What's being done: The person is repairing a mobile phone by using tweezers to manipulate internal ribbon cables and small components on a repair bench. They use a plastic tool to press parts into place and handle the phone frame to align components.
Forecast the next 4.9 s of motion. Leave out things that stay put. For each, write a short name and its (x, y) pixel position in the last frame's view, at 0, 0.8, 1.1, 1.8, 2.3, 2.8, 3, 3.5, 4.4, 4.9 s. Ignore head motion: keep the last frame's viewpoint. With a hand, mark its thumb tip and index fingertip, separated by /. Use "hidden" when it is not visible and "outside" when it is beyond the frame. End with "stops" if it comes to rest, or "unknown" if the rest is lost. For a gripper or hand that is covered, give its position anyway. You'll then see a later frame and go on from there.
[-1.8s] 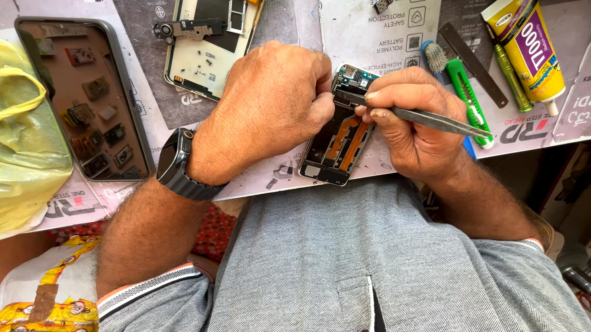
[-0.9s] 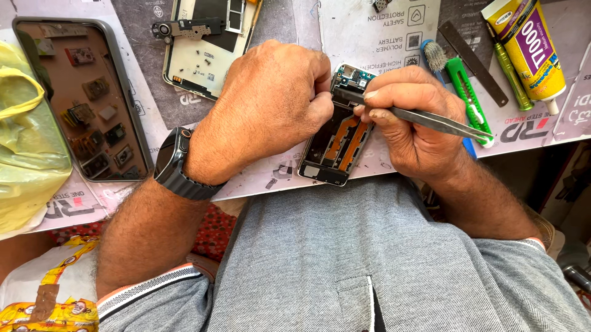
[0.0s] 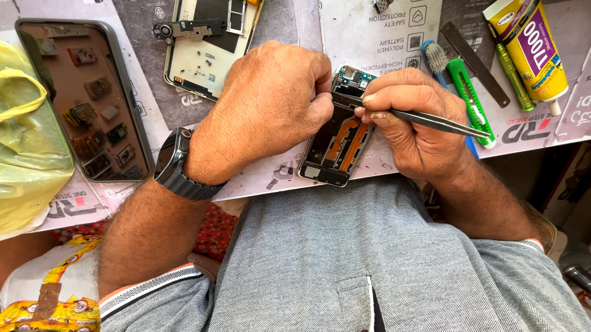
metal tweezers: (413, 117) (412, 116) (412, 117) (414, 115) (413, 108) (418, 100) (417, 105) (421, 96) (470, 132) (421, 118)
right hand: (373, 112)/(372, 99) (372, 112)/(370, 100) (370, 112)/(370, 100) (375, 111)/(374, 98) (375, 104)/(374, 95) (380, 98)/(376, 92) (378, 98)/(376, 93) (386, 95)/(381, 88) (471, 159)/(415, 123) (373, 128)/(391, 98)

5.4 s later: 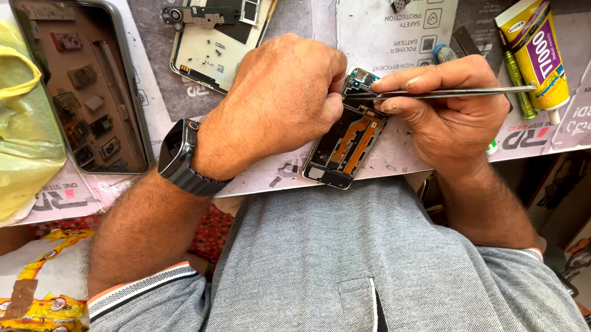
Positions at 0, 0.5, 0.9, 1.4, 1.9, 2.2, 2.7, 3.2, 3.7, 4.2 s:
metal tweezers: (440, 93) (440, 91) (438, 86) (442, 88) (461, 134) (430, 145) (420, 142) (411, 145) (406, 146) (406, 147)
left hand: (327, 91)/(327, 91) (328, 91)/(328, 90) (327, 91)/(328, 91) (326, 91)/(328, 93) (321, 69)/(328, 53) (335, 120)/(325, 90) (330, 126)/(319, 109) stops
right hand: (393, 101)/(421, 82) (391, 102)/(417, 82) (395, 93)/(420, 76) (399, 98)/(427, 77) (411, 138)/(444, 114) (388, 140)/(423, 125) (380, 141)/(410, 120) (374, 143)/(402, 125) (370, 140)/(398, 128) (370, 140)/(398, 129)

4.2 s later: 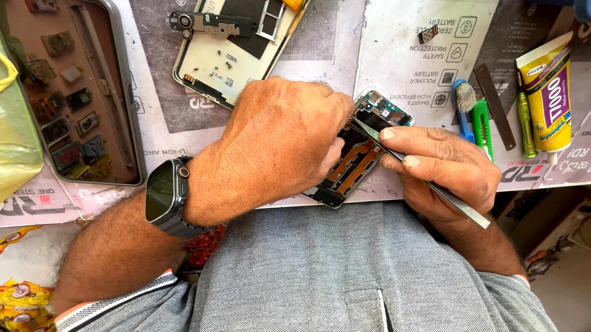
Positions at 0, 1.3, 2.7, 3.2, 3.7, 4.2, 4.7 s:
metal tweezers: (420, 175) (419, 177) (420, 177) (416, 180) (420, 180) (424, 178) (432, 170)
right hand: (380, 161)/(416, 158) (378, 162)/(411, 159) (379, 161)/(412, 156) (378, 165)/(405, 163) (380, 160)/(411, 161) (381, 159)/(416, 159) (389, 157)/(422, 152)

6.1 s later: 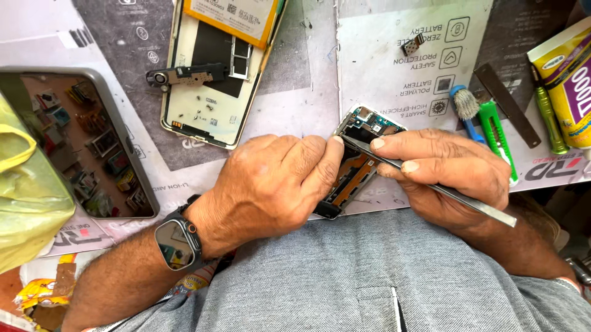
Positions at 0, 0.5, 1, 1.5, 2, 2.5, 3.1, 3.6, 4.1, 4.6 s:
left hand: (323, 175)/(335, 138) (323, 174)/(334, 136) (325, 174)/(337, 135) (326, 175)/(338, 138) (328, 176)/(339, 139) (328, 176)/(339, 139) (328, 177)/(339, 141) (329, 178)/(340, 140) (329, 177)/(338, 145) (328, 176)/(331, 150)
right hand: (381, 169)/(418, 160) (389, 174)/(425, 161) (386, 174)/(418, 161) (387, 174)/(420, 161) (386, 176)/(418, 163) (387, 175)/(420, 163) (390, 175)/(420, 164) (389, 173)/(423, 163) (394, 178)/(427, 161) (389, 178)/(424, 164)

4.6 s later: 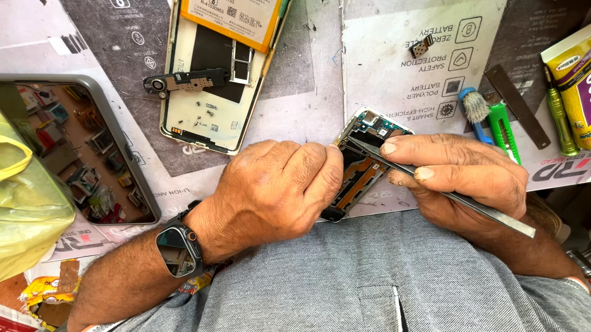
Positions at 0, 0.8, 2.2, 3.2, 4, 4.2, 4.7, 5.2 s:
opened phone frame with orange ribbon cables: (356, 164) (362, 180) (382, 219) (383, 214) stops
metal tweezers: (440, 190) (484, 202) (496, 190) (477, 176) (464, 186) (462, 186) (458, 190) (474, 171)
left hand: (329, 177)/(332, 151) (350, 199)/(333, 150) (354, 212)/(371, 197) (358, 199)/(364, 185) (355, 201)/(361, 190) (355, 200)/(359, 190) (359, 202)/(362, 192) (353, 203)/(368, 185)
right hand: (393, 179)/(431, 167) (435, 194)/(499, 177) (427, 213)/(433, 185) (412, 205)/(421, 185) (404, 212)/(417, 192) (403, 212)/(416, 193) (401, 214)/(411, 196) (413, 202)/(418, 177)

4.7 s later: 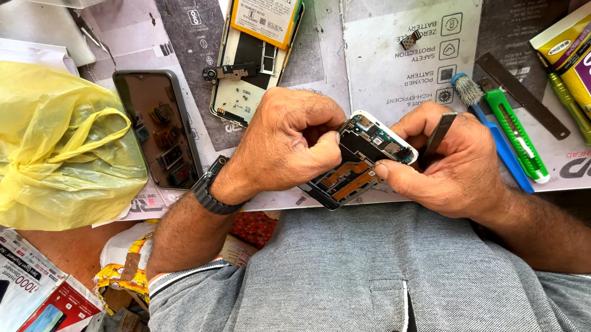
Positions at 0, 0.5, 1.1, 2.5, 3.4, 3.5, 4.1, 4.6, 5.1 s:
opened phone frame with orange ribbon cables: (356, 161) (357, 158) (356, 160) (346, 155) stops
metal tweezers: (434, 144) (444, 122) (439, 124) (524, 209) (424, 172) (421, 173) (423, 166) (423, 171) (401, 182)
left hand: (334, 138)/(340, 134) (324, 130)/(345, 128) (332, 128)/(341, 129) (341, 137)/(356, 117) (342, 137)/(353, 116) (342, 137)/(353, 117) (342, 137)/(350, 118) stops
right hand: (384, 169)/(392, 151) (391, 153)/(396, 133) (389, 154)/(395, 135) (494, 212)/(477, 161) (386, 157)/(411, 153) (384, 157)/(409, 154) (386, 154)/(410, 149) (386, 158)/(413, 152) (375, 179)/(387, 174)

